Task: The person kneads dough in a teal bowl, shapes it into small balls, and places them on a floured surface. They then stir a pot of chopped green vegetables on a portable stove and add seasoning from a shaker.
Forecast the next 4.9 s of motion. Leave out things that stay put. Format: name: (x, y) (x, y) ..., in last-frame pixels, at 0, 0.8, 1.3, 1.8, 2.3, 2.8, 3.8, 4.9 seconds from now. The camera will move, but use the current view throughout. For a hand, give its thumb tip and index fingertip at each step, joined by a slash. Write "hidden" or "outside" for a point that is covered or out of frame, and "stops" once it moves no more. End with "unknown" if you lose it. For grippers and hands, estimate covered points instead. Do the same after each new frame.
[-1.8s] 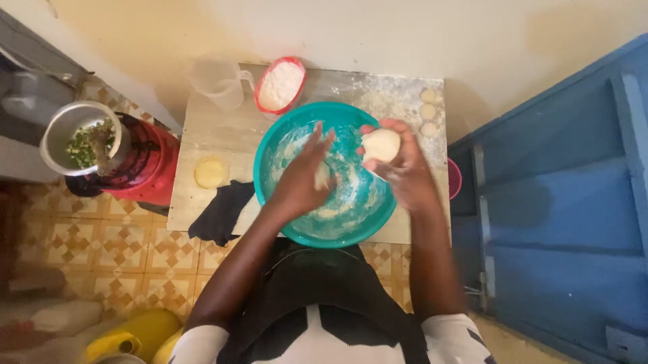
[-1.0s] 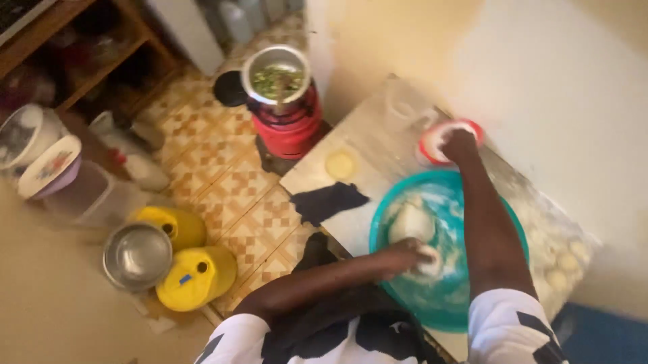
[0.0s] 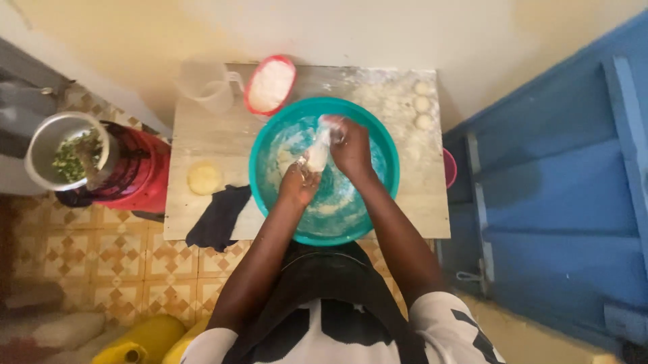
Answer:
small dough ball: (317, 156) (315, 150) (313, 156) (303, 154) (316, 140) (332, 142) (311, 155) (284, 173)
left hand: (307, 152)/(308, 159) (307, 152)/(302, 131) (313, 165)/(311, 145) (289, 161)/(282, 156) (300, 137)/(306, 133) (294, 158)/(284, 136) (311, 169)/(303, 138) (274, 172)/(278, 166)
right hand: (335, 128)/(322, 119) (326, 156)/(322, 149) (327, 151)/(324, 153) (304, 167)/(311, 142) (324, 148)/(319, 133) (334, 148)/(334, 138) (320, 146)/(323, 145) (294, 194)/(301, 183)

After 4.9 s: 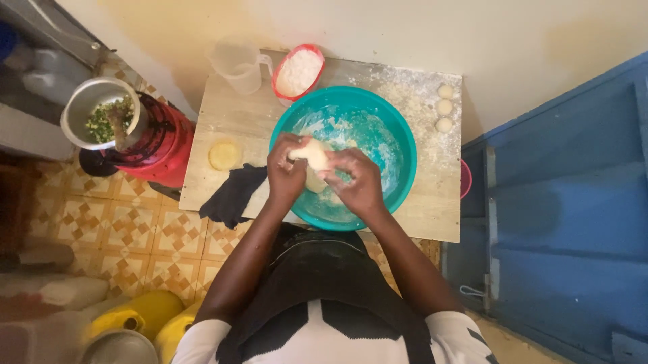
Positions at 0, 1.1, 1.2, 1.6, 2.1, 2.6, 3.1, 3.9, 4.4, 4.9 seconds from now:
small dough ball: (311, 154) (332, 158) (322, 159) (323, 166) (302, 157) (328, 170) (316, 170) (327, 176) (307, 174) (300, 163)
left hand: (302, 153)/(307, 147) (329, 164)/(312, 135) (309, 152)/(315, 144) (314, 168)/(310, 159) (298, 156)/(287, 168) (315, 216)/(331, 192) (314, 174)/(294, 168) (326, 194)/(313, 156) (308, 180)/(285, 182) (298, 174)/(295, 190)
right hand: (318, 175)/(326, 165) (337, 182)/(333, 162) (333, 182)/(323, 160) (329, 165)/(334, 161) (319, 190)/(321, 168) (345, 171)/(338, 165) (332, 185)/(333, 164) (341, 178)/(346, 179) (320, 178)/(327, 178) (311, 200)/(322, 169)

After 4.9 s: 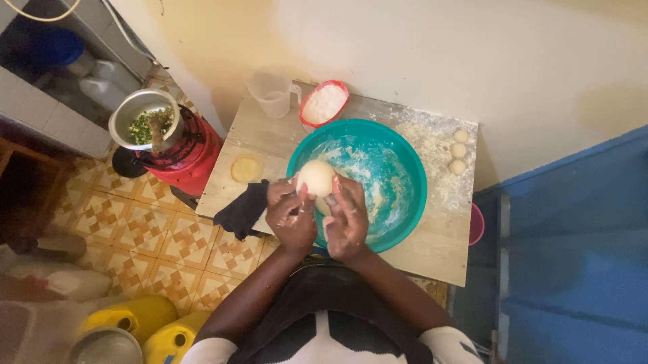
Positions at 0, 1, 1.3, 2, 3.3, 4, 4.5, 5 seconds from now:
small dough ball: (316, 178) (312, 179) (300, 175) (322, 195) (477, 196) (452, 162) (444, 144) (436, 127)
small dough ball: hidden hidden hidden hidden (343, 202) (338, 199) (311, 185) (332, 196)
left hand: (312, 188)/(308, 203) (340, 180)/(327, 175) (323, 171)/(316, 172) (335, 185)/(330, 193) (348, 206)/(345, 176) (346, 196)/(344, 176) (286, 176)/(312, 158) (343, 220)/(343, 170)
right hand: (322, 211)/(335, 185) (326, 203)/(335, 192) (346, 202)/(359, 184) (316, 207)/(327, 178) (501, 202)/(482, 185) (457, 154)/(454, 153) (409, 109)/(411, 103) (327, 201)/(326, 187)

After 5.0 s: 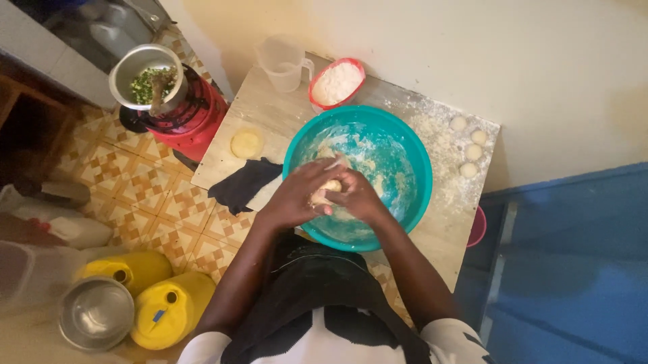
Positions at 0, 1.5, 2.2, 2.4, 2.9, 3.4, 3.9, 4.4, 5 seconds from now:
small dough ball: (326, 191) (285, 186) (271, 187) (262, 182) (293, 188) (286, 185) (273, 174) (304, 181) (331, 195)
left hand: (331, 220)/(341, 165) (280, 196)/(275, 186) (282, 190)/(274, 176) (265, 180)/(258, 183) (290, 200)/(281, 174) (282, 184)/(279, 172) (270, 176)/(263, 187) (300, 195)/(293, 191) (335, 209)/(332, 178)
right hand: (321, 194)/(321, 180) (292, 185)/(289, 183) (281, 189)/(277, 185) (270, 203)/(279, 175) (299, 188)/(301, 177) (289, 193)/(296, 184) (278, 197)/(272, 191) (309, 187)/(318, 188) (347, 206)/(351, 201)

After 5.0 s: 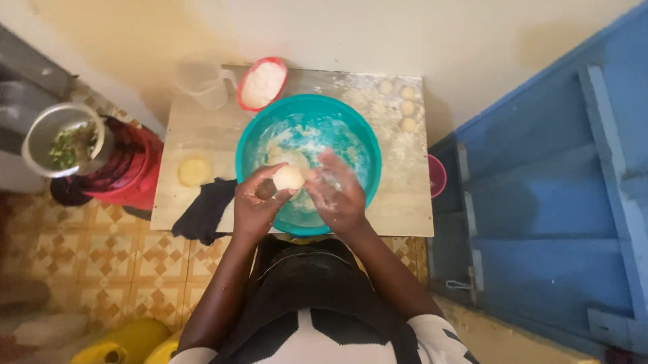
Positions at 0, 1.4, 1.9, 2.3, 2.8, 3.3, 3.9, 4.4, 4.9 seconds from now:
small dough ball: (289, 179) (325, 174) (283, 178) (276, 172) (298, 194) (390, 171) (422, 158) (398, 93) (390, 96)
left hand: (297, 191)/(284, 163) (310, 191)/(310, 179) (310, 174)/(307, 171) (303, 163)/(293, 174) (304, 170)/(304, 185) (253, 160)/(239, 141) (289, 174)/(282, 153) (276, 181)/(261, 145) (258, 171)/(260, 151)
right hand: (306, 182)/(306, 175) (317, 186)/(333, 180) (298, 196)/(303, 184) (322, 184)/(324, 171) (293, 208)/(301, 172) (398, 171)/(391, 148) (430, 143)/(420, 148) (392, 101)/(401, 93) (358, 95)/(365, 80)

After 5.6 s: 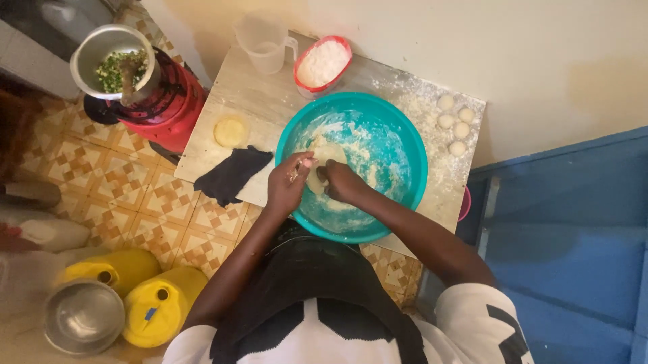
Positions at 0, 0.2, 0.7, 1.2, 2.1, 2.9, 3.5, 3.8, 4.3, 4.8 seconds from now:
small piece of dough: hidden hidden (336, 176) (311, 175) (358, 164) (327, 172) (328, 172) (338, 171) (325, 173) (332, 159)
left hand: (307, 159)/(311, 151) (308, 161)/(312, 153) (317, 168)/(314, 158) (278, 142)/(330, 135) (287, 197)/(304, 142) (325, 170)/(323, 162) (322, 179)/(321, 162) (329, 173)/(307, 134) (316, 166)/(326, 159) (327, 165)/(325, 167)
right hand: (326, 185)/(325, 173) (323, 181)/(328, 163) (336, 181)/(332, 173) (315, 180)/(323, 157) (348, 174)/(357, 153) (340, 172)/(347, 159) (336, 181)/(338, 164) (342, 173)/(346, 162) (328, 189)/(335, 165) (341, 179)/(335, 161)

